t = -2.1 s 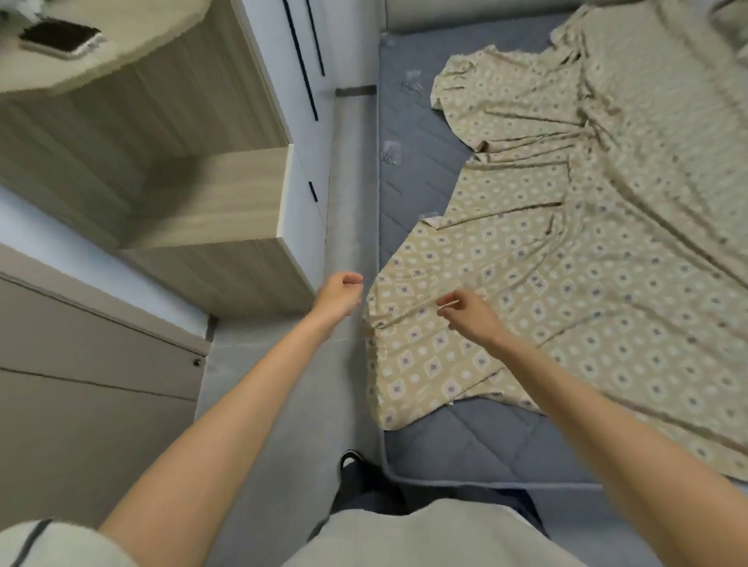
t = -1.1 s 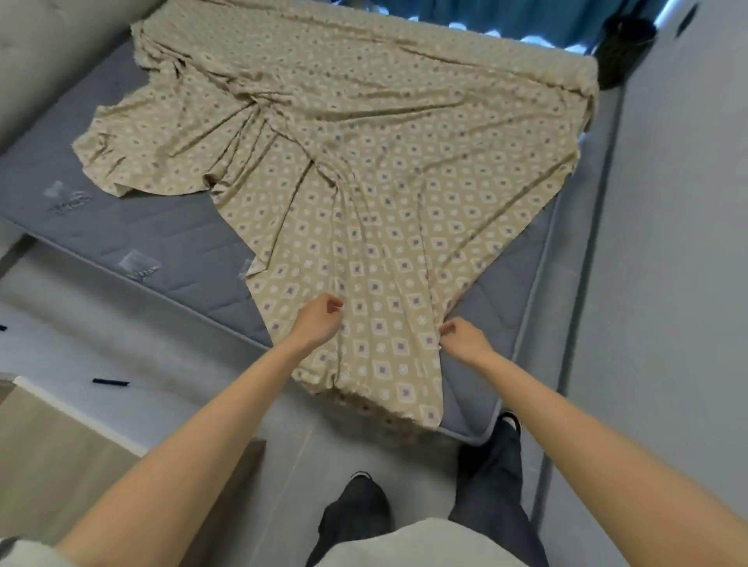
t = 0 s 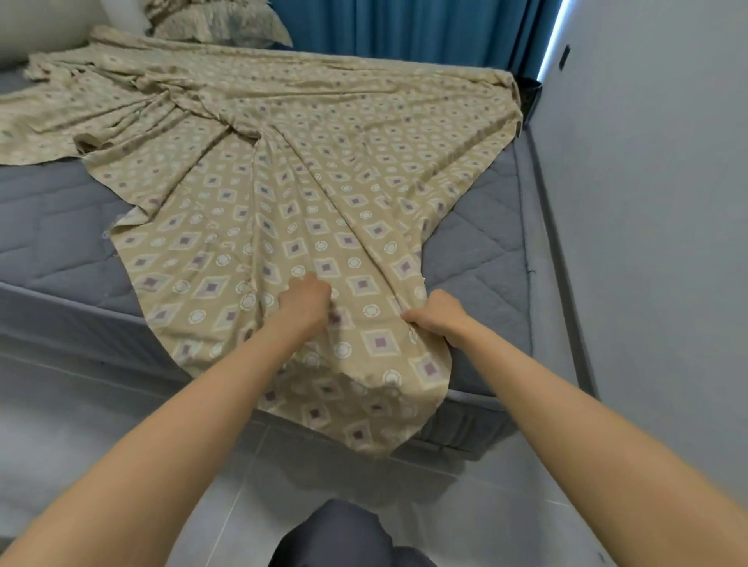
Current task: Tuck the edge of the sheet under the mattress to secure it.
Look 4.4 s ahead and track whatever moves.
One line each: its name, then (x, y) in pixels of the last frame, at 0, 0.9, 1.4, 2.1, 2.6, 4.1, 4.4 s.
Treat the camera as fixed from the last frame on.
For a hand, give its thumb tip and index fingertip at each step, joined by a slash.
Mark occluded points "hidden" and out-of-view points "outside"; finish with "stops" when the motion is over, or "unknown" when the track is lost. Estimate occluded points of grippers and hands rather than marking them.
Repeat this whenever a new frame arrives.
beige diamond-patterned bed sheet: (298, 170) (312, 162) (321, 166) (330, 174) (330, 171) (326, 189) (325, 194)
left hand: (319, 305)/(318, 296) (440, 319)/(431, 314) (371, 331)/(375, 326) (396, 366)/(399, 337) (390, 344)/(390, 333) (404, 385)/(389, 372) (401, 398)/(368, 373)
right hand: (401, 310)/(422, 307) (534, 276)/(514, 284) (601, 305)/(602, 309) (575, 357)/(546, 353) (588, 355)/(573, 331) (616, 401)/(606, 398) (593, 425)/(580, 421)

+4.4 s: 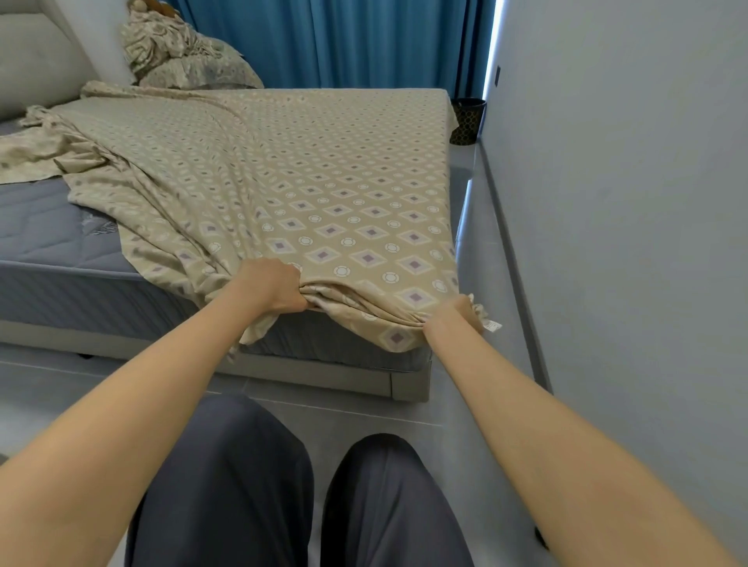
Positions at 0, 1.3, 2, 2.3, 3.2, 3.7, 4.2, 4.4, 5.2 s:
beige diamond-patterned bed sheet: (275, 181) (272, 181) (283, 194) (286, 198) (298, 211) stops
left hand: (314, 295)/(291, 284) (248, 255)/(248, 240) unknown

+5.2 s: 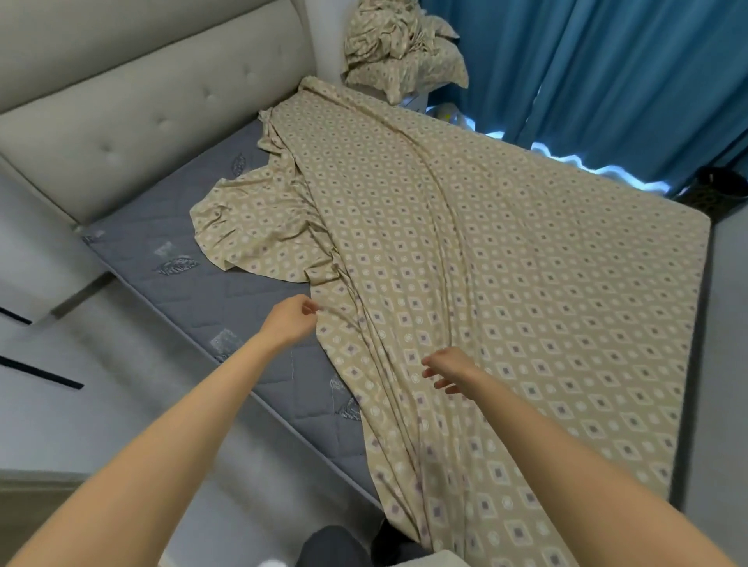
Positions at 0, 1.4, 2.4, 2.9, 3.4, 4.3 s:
beige diamond-patterned bed sheet: (467, 269) (467, 269) (325, 208) (304, 160) (276, 137) (189, 118)
left hand: (310, 313)/(317, 305) (230, 207)/(236, 206) (252, 241)/(254, 245) (243, 183)/(242, 191) (186, 172)/(216, 167) (142, 135)/(153, 137)
right hand: (427, 361)/(427, 365) (280, 233)/(281, 238) (273, 259)/(275, 260) (256, 238)/(285, 215) (231, 207)/(242, 210) (139, 176)/(139, 185)

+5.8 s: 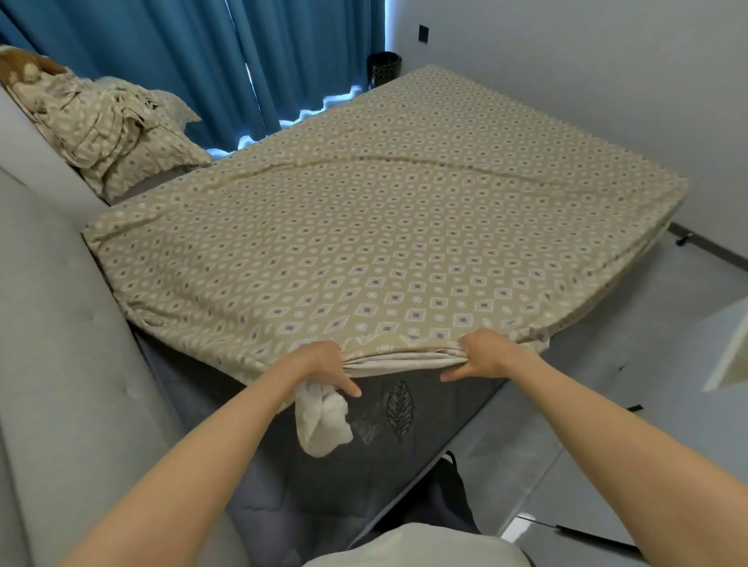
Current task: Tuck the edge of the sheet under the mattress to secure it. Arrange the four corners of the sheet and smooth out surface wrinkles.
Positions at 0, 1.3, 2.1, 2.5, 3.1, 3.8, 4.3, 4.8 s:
beige diamond-patterned bed sheet: (392, 228) (400, 257) (397, 318) (397, 337) (391, 324) (360, 272) (360, 272) (308, 360)
left hand: (358, 390)/(334, 364) (368, 439)/(369, 398) (376, 451)/(374, 432) (381, 454)/(379, 441) (403, 425)/(395, 426) (298, 403)/(301, 410) (324, 530)/(337, 532) (368, 499)/(384, 505)
right hand: (442, 376)/(472, 364) (482, 422)/(492, 377) (473, 448)/(485, 419) (467, 452)/(476, 421) (474, 430)/(473, 426) (381, 370)/(375, 370) (334, 423)/(334, 427) (333, 472)/(321, 489)

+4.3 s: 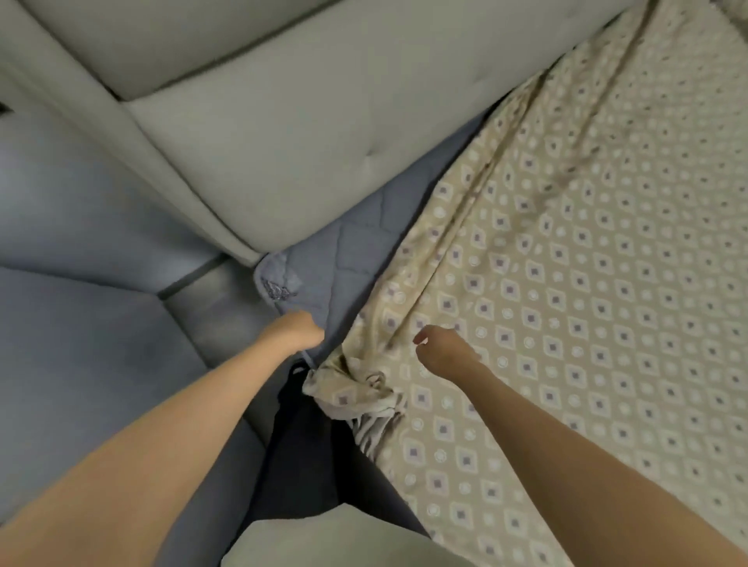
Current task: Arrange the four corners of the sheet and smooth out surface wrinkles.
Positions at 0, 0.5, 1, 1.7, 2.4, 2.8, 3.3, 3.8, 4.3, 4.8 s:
beige diamond-patterned bed sheet: (573, 292) (480, 301) (438, 333) (374, 323) (394, 321) (376, 320) (380, 319) (384, 317) (378, 315) (378, 308)
left hand: (312, 330)/(309, 344) (336, 373)/(329, 390) (264, 343)/(259, 340) (210, 308)/(178, 318) (247, 303)/(250, 304) (230, 312)/(231, 313) (234, 281)/(238, 268) (231, 284)/(235, 280) (224, 287)/(234, 282) (252, 273)/(249, 273)
right hand: (423, 344)/(416, 339) (366, 333)/(349, 317) (342, 335)/(337, 324) (295, 291)/(272, 276) (290, 273)/(296, 257) (267, 269)/(264, 266) (276, 266)/(262, 254) (307, 245)/(303, 242) (293, 276)/(288, 261) (281, 258)/(283, 251)

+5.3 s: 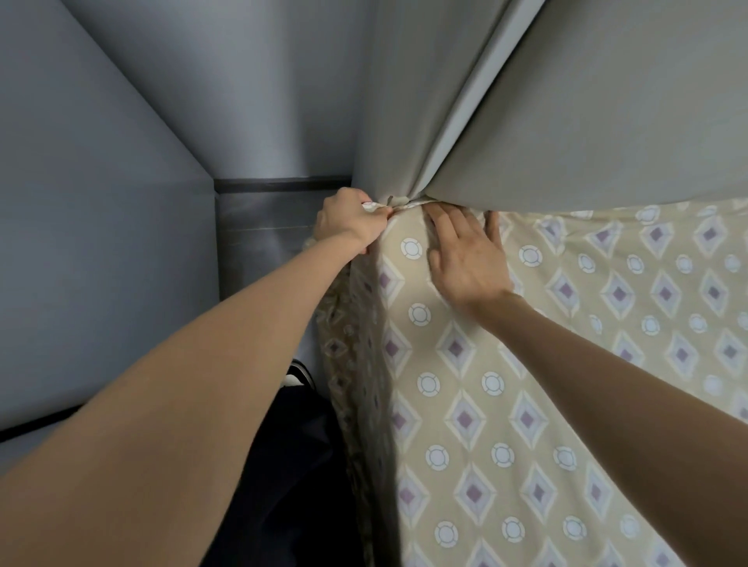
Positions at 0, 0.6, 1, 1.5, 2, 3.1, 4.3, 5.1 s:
beige diamond-patterned bed sheet: (532, 380) (583, 402) (651, 402) (627, 386) (661, 399) (618, 383) (586, 356) (594, 336)
left hand: (389, 203)/(381, 207) (383, 208)/(353, 196) (509, 244)/(513, 221) (531, 255)/(550, 224) (508, 277)/(563, 239) (555, 238)/(528, 220) (559, 237)/(526, 222) (550, 204)/(529, 200)
right hand: (440, 242)/(434, 208) (463, 243)/(455, 212) (602, 240)/(592, 211) (598, 235)/(600, 204) (634, 250)/(640, 252) (622, 245)/(646, 218) (610, 215)/(598, 221) (596, 188)/(585, 196)

